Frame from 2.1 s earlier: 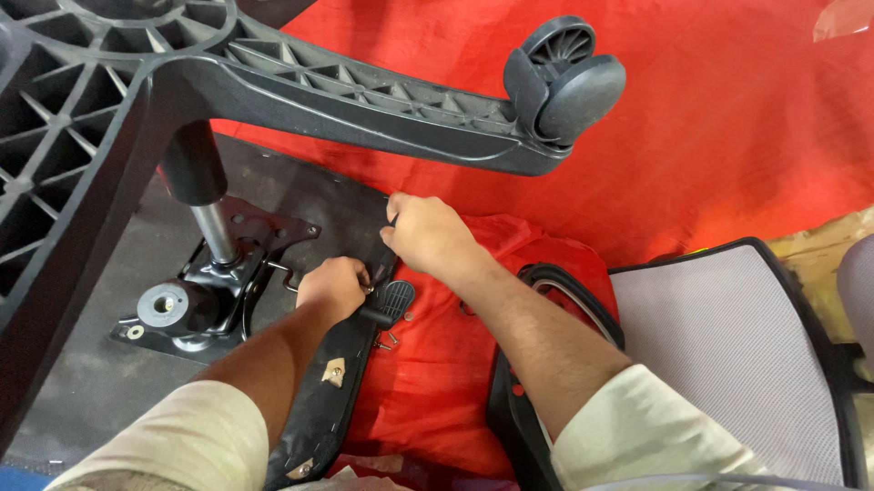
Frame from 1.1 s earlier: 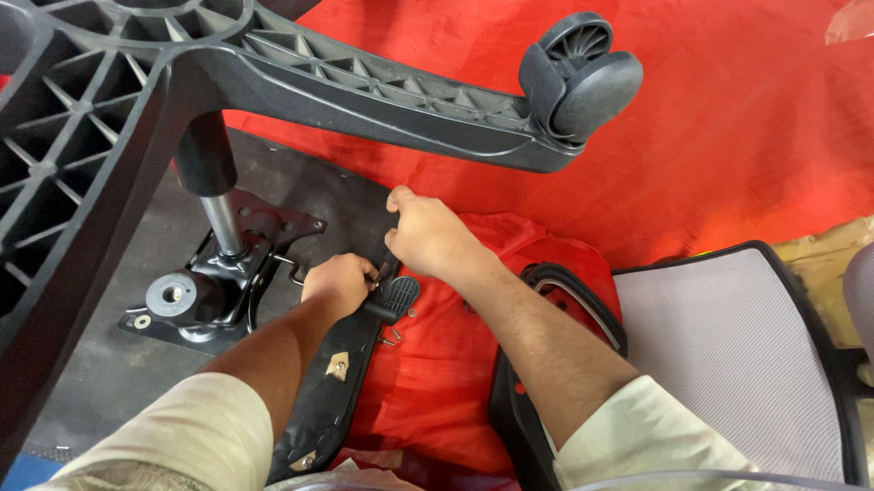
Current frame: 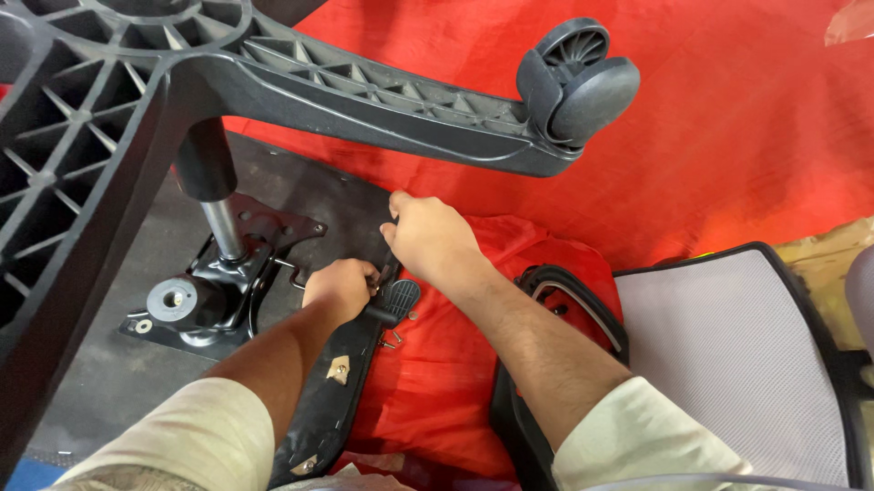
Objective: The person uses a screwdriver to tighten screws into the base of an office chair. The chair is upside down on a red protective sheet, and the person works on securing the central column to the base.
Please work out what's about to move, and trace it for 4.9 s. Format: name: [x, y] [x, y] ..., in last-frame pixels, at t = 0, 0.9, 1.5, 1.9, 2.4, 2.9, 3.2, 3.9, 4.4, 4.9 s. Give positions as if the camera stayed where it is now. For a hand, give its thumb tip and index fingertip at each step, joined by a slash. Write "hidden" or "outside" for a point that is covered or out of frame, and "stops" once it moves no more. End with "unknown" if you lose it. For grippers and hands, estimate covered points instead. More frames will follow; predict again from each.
left hand: [369, 290]/[376, 282] [370, 290]/[374, 282] [371, 286]/[376, 280] [372, 287]/[375, 280] [367, 288]/[368, 286] [361, 287]/[374, 280] [359, 289]/[379, 283] [356, 292]/[372, 281] [349, 291]/[369, 264] [350, 290]/[370, 259]
right hand: [389, 233]/[403, 218] [391, 236]/[397, 211] [384, 231]/[392, 211] [389, 235]/[391, 203] [394, 234]/[399, 212] [395, 235]/[404, 214] [385, 238]/[404, 224] [389, 240]/[396, 209] [380, 239]/[385, 216] [387, 239]/[392, 215]

